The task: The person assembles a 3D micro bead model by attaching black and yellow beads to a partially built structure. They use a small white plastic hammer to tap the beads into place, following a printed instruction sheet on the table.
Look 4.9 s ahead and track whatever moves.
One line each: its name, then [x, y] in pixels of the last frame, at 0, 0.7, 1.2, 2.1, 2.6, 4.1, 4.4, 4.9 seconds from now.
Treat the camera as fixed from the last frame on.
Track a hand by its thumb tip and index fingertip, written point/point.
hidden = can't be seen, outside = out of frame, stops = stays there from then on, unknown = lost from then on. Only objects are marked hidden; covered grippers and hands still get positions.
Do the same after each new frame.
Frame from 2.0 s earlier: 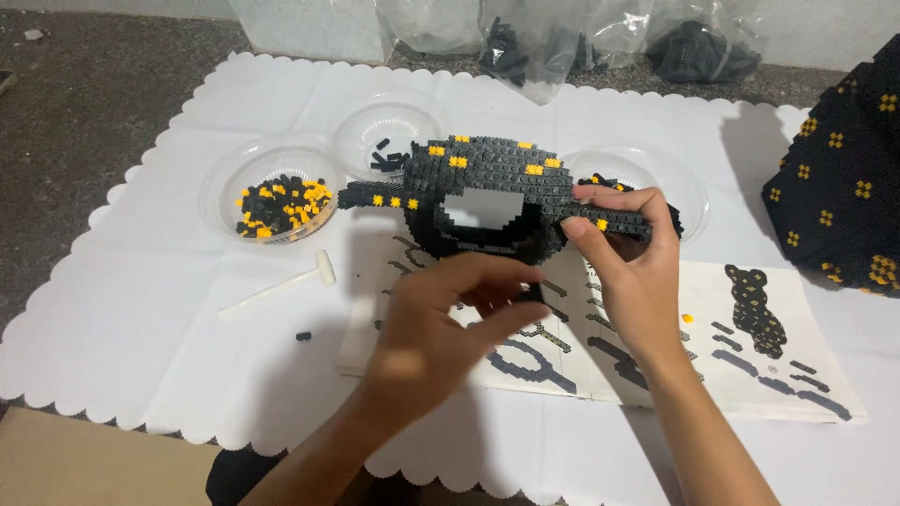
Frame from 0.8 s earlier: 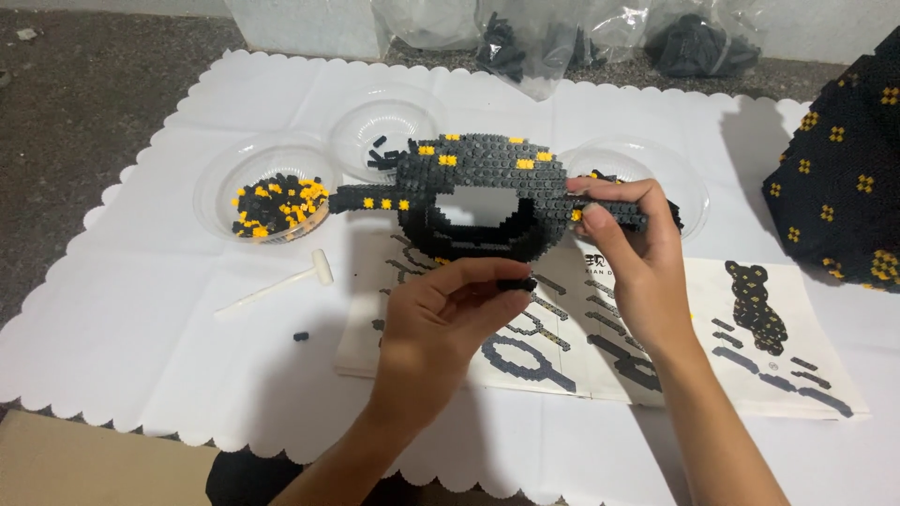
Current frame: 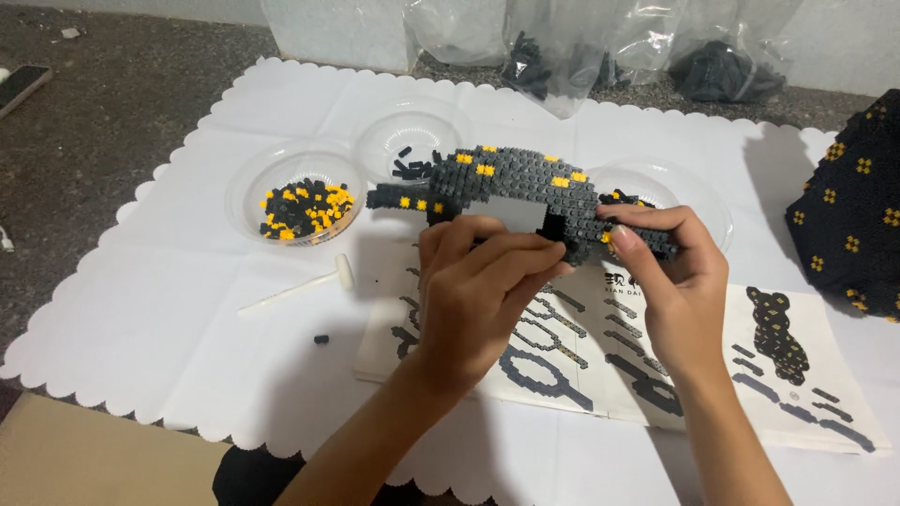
left hand: [564, 260]/[558, 251] [560, 268]/[548, 261] [563, 270]/[552, 263] [565, 274]/[556, 264] [567, 269]/[557, 263] [347, 243]/[350, 233] [450, 311]/[463, 283] [577, 238]/[577, 230]
right hand: [621, 233]/[623, 225] [596, 248]/[599, 236] [601, 248]/[595, 237] [585, 256]/[596, 238] [586, 249]/[594, 241] [593, 252]/[593, 245] [599, 248]/[601, 241] [599, 247]/[600, 242]

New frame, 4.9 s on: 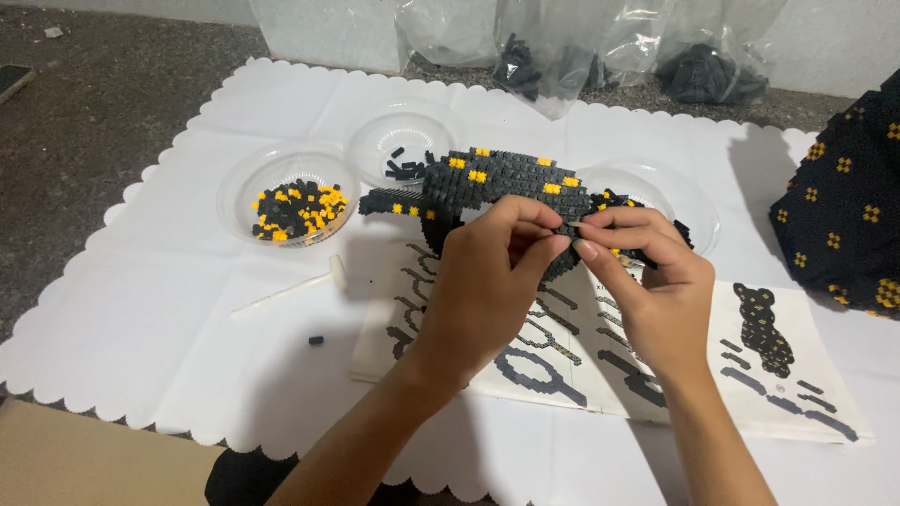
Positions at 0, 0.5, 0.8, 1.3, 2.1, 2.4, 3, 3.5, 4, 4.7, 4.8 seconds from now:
black and yellow bead model with two arms: [503, 211] [505, 209] [502, 218] [504, 220] [512, 223] [511, 225] [505, 228] [507, 227] [504, 229] [511, 246] [515, 251]
small white plastic hammer: [304, 284] [304, 284] [304, 284] [413, 311] [548, 327] [548, 324] [549, 324] [546, 296] [529, 277] [431, 249] [452, 287]
left hand: [560, 237]/[561, 229] [546, 243]/[552, 218] [307, 279]/[296, 261] [367, 386]/[369, 397] [494, 364]/[502, 337] [492, 365]/[487, 338] [489, 359]/[499, 329] [486, 335]/[499, 308] [468, 338]/[488, 292] [410, 294]/[426, 267] [425, 330]/[444, 288]
right hand: [583, 246]/[583, 241] [586, 245]/[587, 240] [574, 256]/[584, 243] [582, 256]/[584, 236] [585, 259]/[586, 241] [589, 260]/[590, 244] [587, 266]/[587, 248] [589, 261]/[588, 246] [586, 266]/[588, 248] [606, 299]/[609, 262] [620, 302]/[624, 264]

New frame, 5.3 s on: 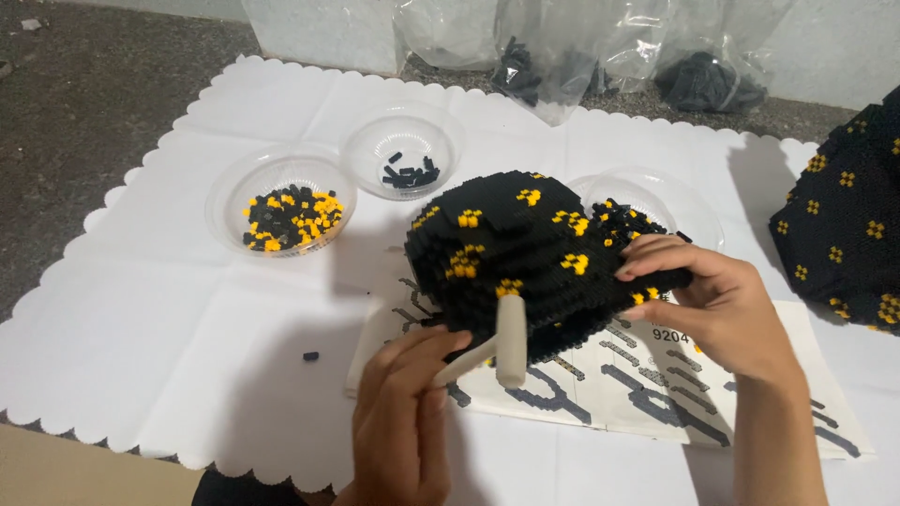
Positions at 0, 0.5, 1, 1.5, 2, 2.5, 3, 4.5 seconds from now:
black and yellow bead model with two arms: [513, 267] [495, 222] [508, 210] [507, 209] [510, 205] [510, 208] [526, 215] [498, 283]
small white plastic hammer: [481, 353] [562, 209] [544, 158] [563, 167] [564, 163] [571, 169] [367, 209] [694, 269]
left hand: [431, 389]/[453, 356] [554, 273]/[541, 276] [554, 245]/[523, 253] [546, 269]/[534, 245] [552, 271]/[533, 239] [551, 267]/[535, 240] [435, 229]/[426, 217] [610, 404]/[583, 314]
right hand: [628, 314]/[630, 275] [587, 270]/[609, 228] [585, 248]/[606, 209] [586, 245]/[603, 216] [586, 242]/[603, 216] [588, 242]/[603, 217] [626, 239]/[641, 214] [624, 405]/[599, 302]

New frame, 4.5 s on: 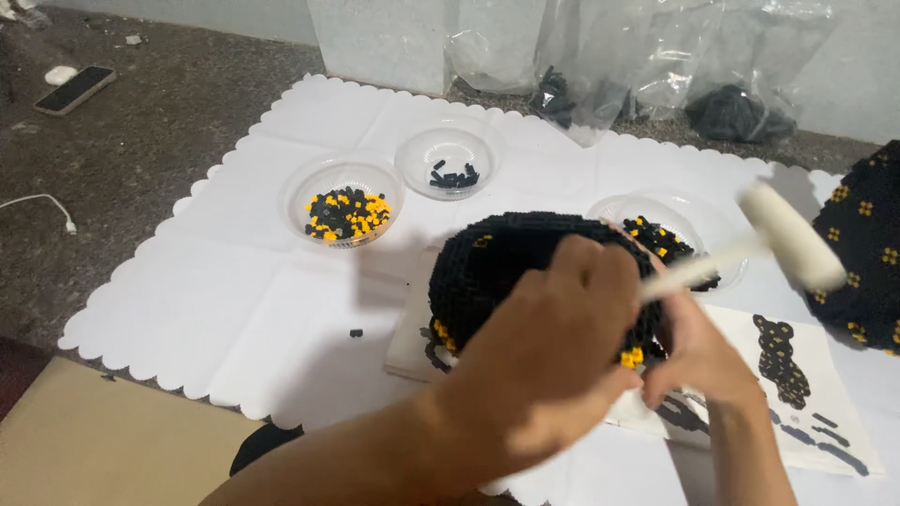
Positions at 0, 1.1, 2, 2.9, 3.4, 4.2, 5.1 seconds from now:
black and yellow bead model with two arms: [534, 281] [583, 337] [573, 326] [609, 238] [581, 242] [587, 284] [599, 282]
small white plastic hammer: [717, 261] [477, 294] [356, 257] [457, 213] [438, 231] [422, 238] [559, 250]
left hand: [637, 380]/[617, 296] [523, 298]/[498, 244] [390, 248]/[339, 190] [518, 233]/[510, 213] [492, 235]/[493, 229] [445, 244]/[429, 202] [570, 250]/[593, 225]
right hand: [650, 400]/[629, 303] [602, 412]/[671, 296] [610, 418]/[691, 301] [547, 274]/[585, 147] [688, 300]/[678, 243] [603, 328]/[631, 205] [662, 231]/[631, 232]

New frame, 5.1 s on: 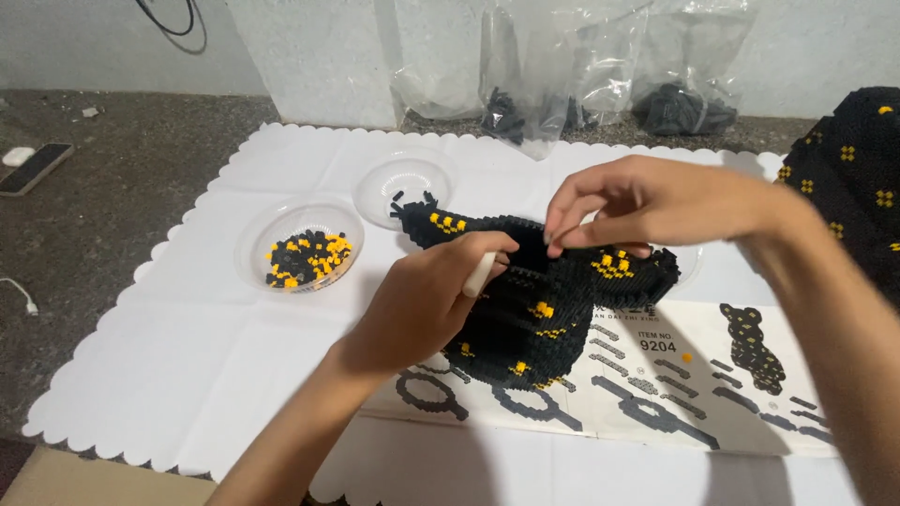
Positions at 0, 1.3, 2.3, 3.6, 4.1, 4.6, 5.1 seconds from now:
small white plastic hammer: [481, 273] [563, 296] [559, 292] [570, 283] [546, 259] [508, 269] [511, 272]
left hand: [492, 272]/[507, 246] [537, 309]/[542, 301] [536, 303]/[540, 302] [541, 291]/[551, 289] [528, 269]/[535, 265] [506, 269]/[495, 261] [508, 269]/[501, 267]
right hand: [572, 243]/[549, 247] [571, 312]/[529, 273] [570, 302]/[530, 265] [579, 297]/[525, 259] [573, 324]/[527, 268] [563, 315]/[523, 257] [578, 291]/[534, 255]

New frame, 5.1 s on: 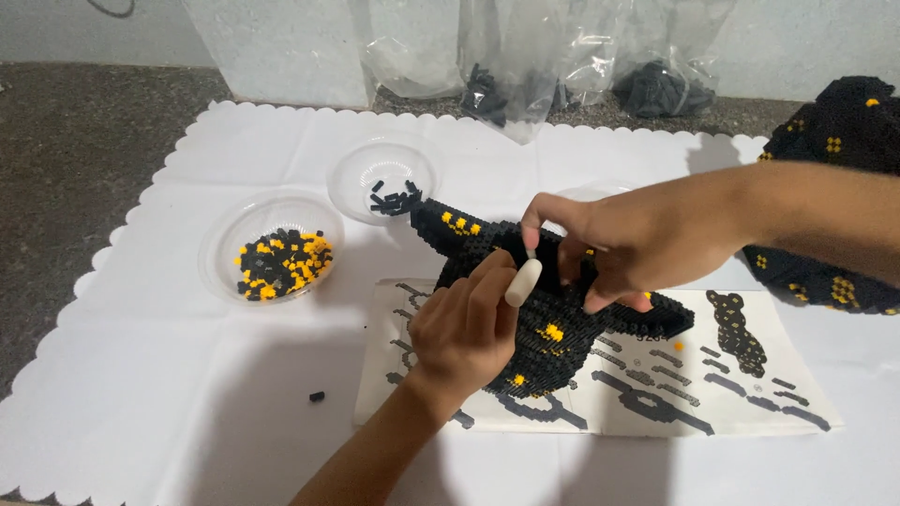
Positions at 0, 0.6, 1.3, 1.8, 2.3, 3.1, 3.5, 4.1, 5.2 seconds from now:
black and yellow bead model with two arms: [532, 309] [529, 311] [540, 308] [540, 307] [552, 302] [544, 308] [531, 305] [528, 304] [522, 302]
small white plastic hammer: [520, 282] [518, 283] [526, 279] [528, 279] [537, 267] [593, 232] [578, 222] [579, 224] [569, 226]
left hand: [516, 279]/[508, 278] [522, 272]/[505, 276] [513, 274]/[509, 270] [515, 272]/[511, 273] [533, 269]/[525, 258] [604, 265]/[588, 242] [600, 273]/[592, 251] [576, 265]/[563, 260] [573, 272]/[568, 248]
right hand: [592, 299]/[539, 257] [592, 295]/[552, 255] [613, 285]/[560, 262] [607, 314]/[562, 264] [626, 301]/[547, 214] [609, 317]/[602, 235] [603, 312]/[601, 227] [596, 312]/[601, 224] [593, 312]/[594, 226]

